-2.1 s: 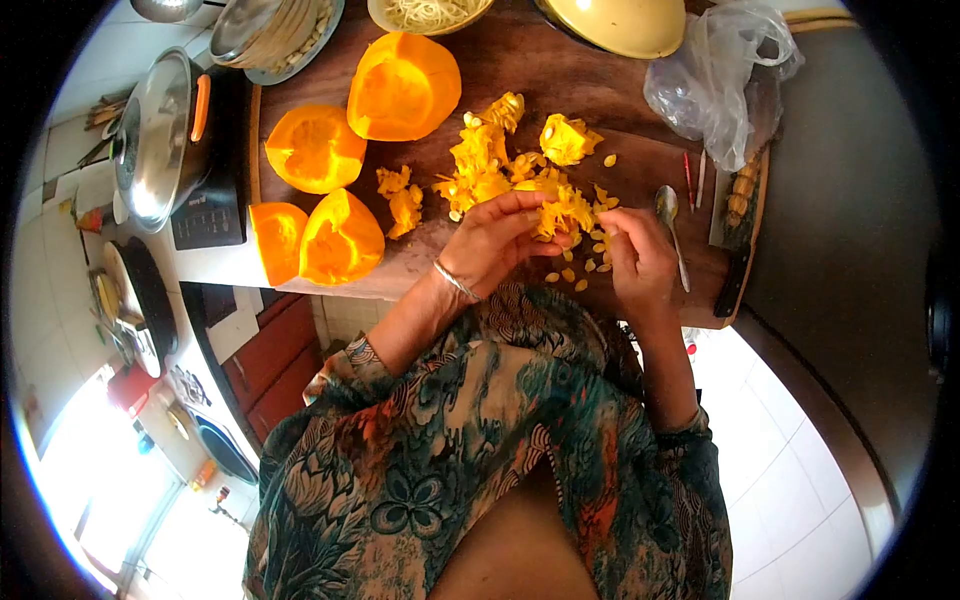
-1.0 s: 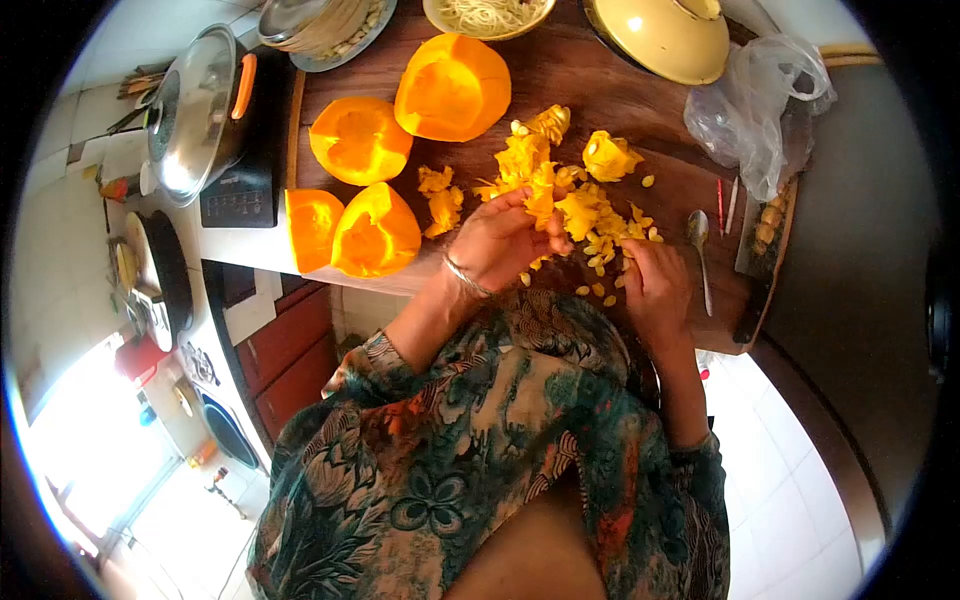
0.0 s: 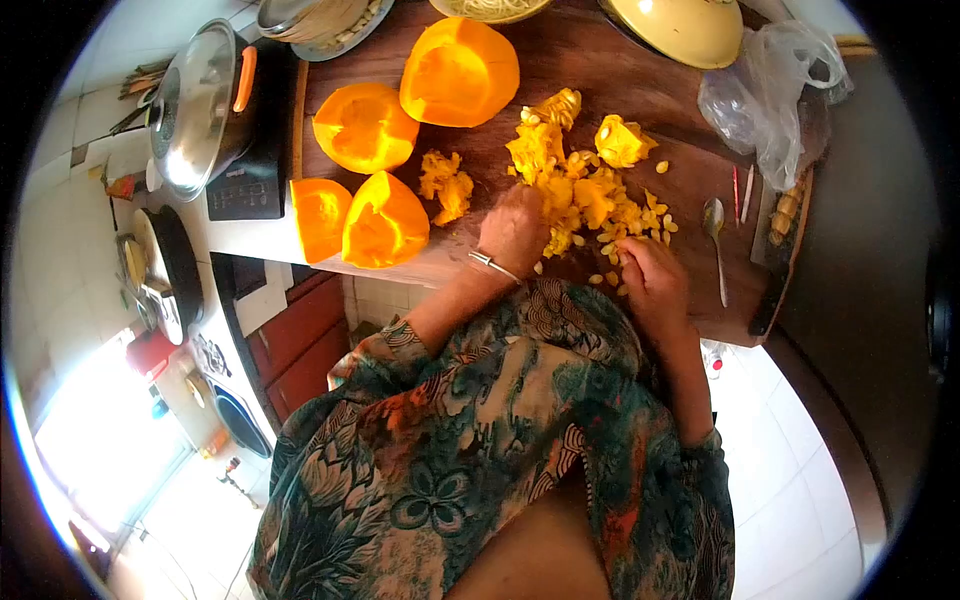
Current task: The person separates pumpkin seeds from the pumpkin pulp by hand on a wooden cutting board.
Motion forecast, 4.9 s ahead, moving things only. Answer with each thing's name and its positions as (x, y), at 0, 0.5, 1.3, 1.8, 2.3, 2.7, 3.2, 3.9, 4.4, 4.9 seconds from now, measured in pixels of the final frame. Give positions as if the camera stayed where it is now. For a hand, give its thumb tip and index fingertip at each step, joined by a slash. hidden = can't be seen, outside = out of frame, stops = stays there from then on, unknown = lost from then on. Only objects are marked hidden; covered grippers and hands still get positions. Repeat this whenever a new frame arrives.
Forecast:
stringy piece of pumpkin pulp: hidden (602, 223) (611, 229) (610, 235) (614, 234) (614, 233) (611, 239) (637, 223) (433, 198) hidden
left hand: (539, 227)/(537, 208) (599, 259)/(617, 229) (602, 231)/(608, 228) (600, 230)/(607, 231) (603, 234)/(609, 241) (601, 242)/(615, 245) (599, 237)/(604, 232) (567, 238)/(574, 229) (557, 281)/(574, 258) (511, 243)/(512, 213)
right hand: (631, 259)/(626, 242) (630, 252)/(633, 233) (619, 251)/(625, 244) (615, 253)/(623, 248) (618, 247)/(624, 227) (624, 244)/(623, 233) (617, 248)/(620, 236) (630, 240)/(631, 224) (458, 197)/(439, 178) (627, 260)/(624, 249)

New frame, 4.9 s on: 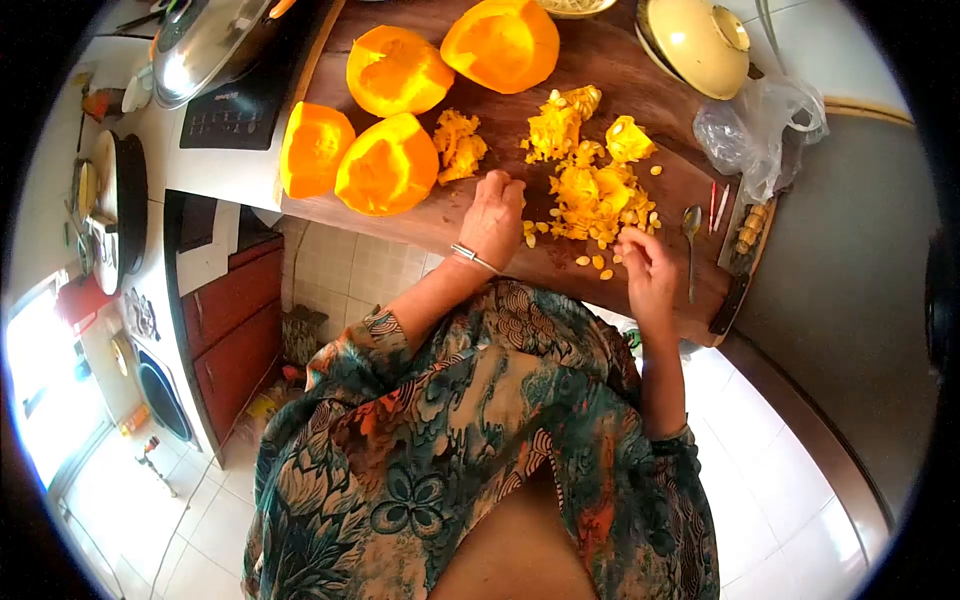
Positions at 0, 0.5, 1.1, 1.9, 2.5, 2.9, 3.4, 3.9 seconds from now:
large clump of pumpkin pulp: hidden (591, 199) (597, 219) (619, 208) (631, 219) (625, 216) (629, 209) (628, 219)
left hand: (515, 213)/(525, 181) (574, 210)/(587, 192) (583, 212)/(586, 194) (615, 216)/(623, 194) (621, 222)/(636, 200) (620, 222)/(636, 204) (627, 220)/(640, 201) (623, 233)/(642, 197)
right hand: (626, 242)/(623, 233) (648, 240)/(644, 225) (652, 230)/(648, 216) (656, 215)/(657, 205) (647, 221)/(652, 202) (640, 225)/(647, 208) stops

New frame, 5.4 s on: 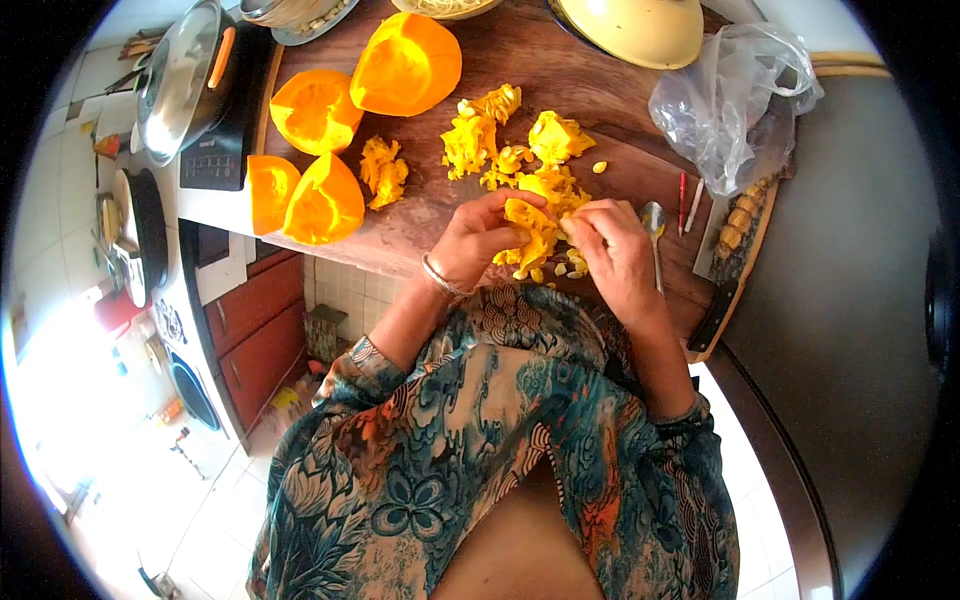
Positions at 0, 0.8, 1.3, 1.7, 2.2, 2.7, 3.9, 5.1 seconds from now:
left hand: (526, 241)/(541, 205) (534, 238)/(546, 195) (533, 237)/(542, 187) (539, 235)/(541, 193) (543, 241)/(549, 198) (535, 241)/(551, 200) (533, 239)/(541, 210) (523, 221)/(533, 190)
right hand: (579, 224)/(580, 219) (547, 247)/(546, 223) (567, 242)/(569, 217) (549, 249)/(551, 220) (549, 238)/(553, 221) (556, 237)/(555, 220) (549, 243)/(548, 226) (589, 239)/(588, 226)

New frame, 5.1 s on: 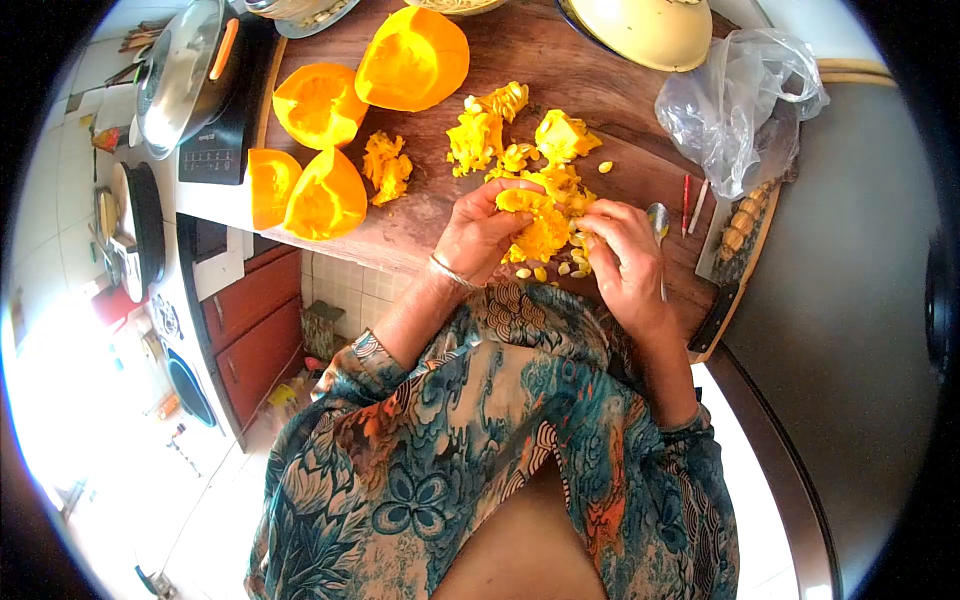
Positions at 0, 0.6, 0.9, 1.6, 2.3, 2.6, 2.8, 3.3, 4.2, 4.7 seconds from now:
large clump of pumpkin pulp: (533, 214) (540, 210) (542, 211) (550, 218) (557, 228) (568, 230) (568, 230) (562, 214) (542, 218) (376, 157)
left hand: (528, 220)/(538, 188) (529, 214)/(546, 190) (526, 211)/(544, 185) (543, 230)/(553, 199) (554, 240)/(562, 213) (550, 231)/(567, 225) (546, 224)/(565, 216) (532, 211)/(551, 199) (542, 232)/(542, 207) (380, 168)/(364, 138)
right hand: (594, 239)/(594, 225) (568, 240)/(571, 230) (575, 241)/(578, 231) (580, 235)/(577, 210) (582, 235)/(582, 227) (589, 232)/(584, 223) (593, 228)/(585, 218) (592, 233)/(596, 195) (560, 248)/(567, 202) (573, 240)/(579, 197)

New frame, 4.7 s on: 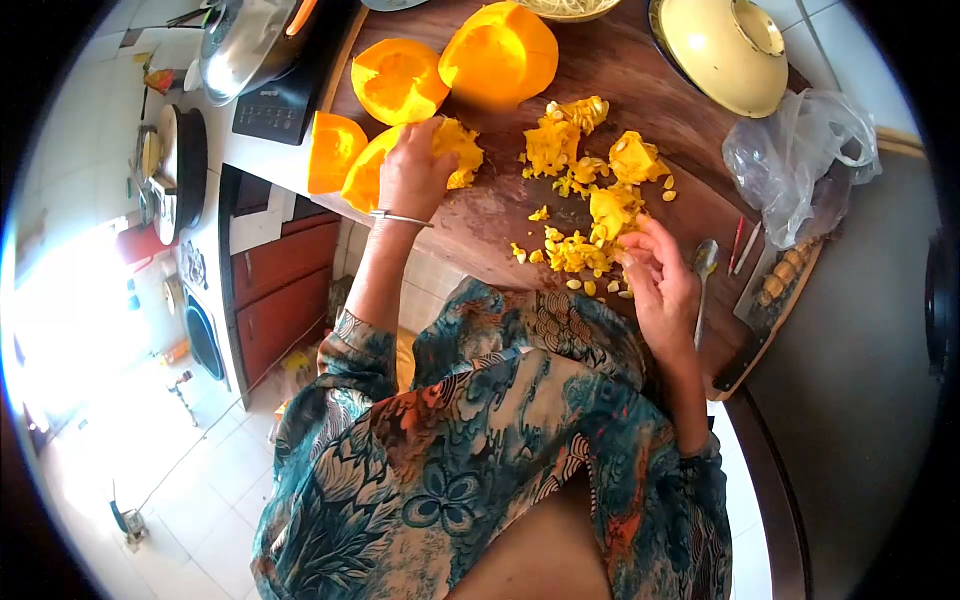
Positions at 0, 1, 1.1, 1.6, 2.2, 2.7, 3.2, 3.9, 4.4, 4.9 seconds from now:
chunk of pumpkin pulp with seeds: (612, 210) (646, 238) (646, 246) (646, 255) (635, 242) (637, 241) (636, 243) (628, 247) (612, 259) (619, 245)
left hand: (452, 154)/(441, 122) (624, 250)/(635, 238) (624, 256)/(638, 245) (624, 255)/(642, 238) (615, 253)/(633, 226) (616, 246)/(628, 236) (617, 243)/(625, 243) (615, 251)/(620, 246) (602, 263)/(612, 253) (603, 240)/(612, 228)
right hand: (632, 260)/(644, 220) (656, 266)/(661, 230) (650, 267)/(654, 231) (641, 268)/(648, 240) (645, 262)/(651, 240) (647, 257)/(654, 237) (641, 261)/(648, 235) (636, 260)/(631, 242) (623, 269)/(623, 253) (628, 268)/(636, 243)

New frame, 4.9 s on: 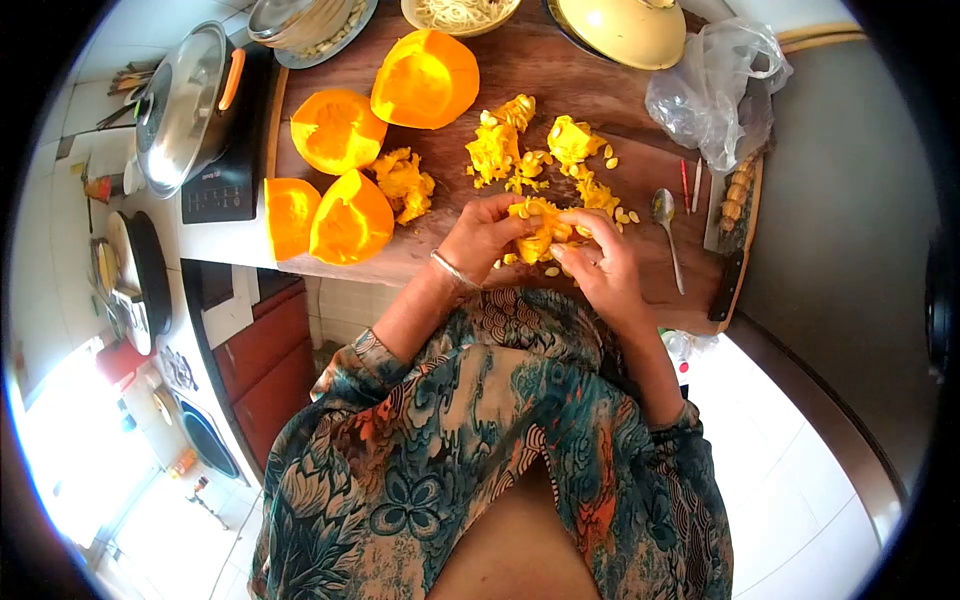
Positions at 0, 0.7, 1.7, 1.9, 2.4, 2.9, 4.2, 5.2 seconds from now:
chunk of pumpkin pulp with seeds: (540, 219) (513, 230) (516, 237) (521, 235) (521, 235) (523, 229) (532, 222) (530, 226)
left hand: (534, 227)/(542, 216) (522, 241)/(524, 222) (522, 259)/(527, 242) (531, 257)/(536, 228) (531, 256)/(531, 232) (516, 244)/(519, 240) (517, 221)/(530, 214) (510, 219)/(521, 214)
right hand: (564, 245)/(564, 219) (548, 237)/(546, 225) (535, 258)/(531, 237) (543, 252)/(539, 234) (543, 245)/(543, 235) (587, 230)/(588, 220) (537, 235)/(539, 218) (530, 236)/(538, 212)

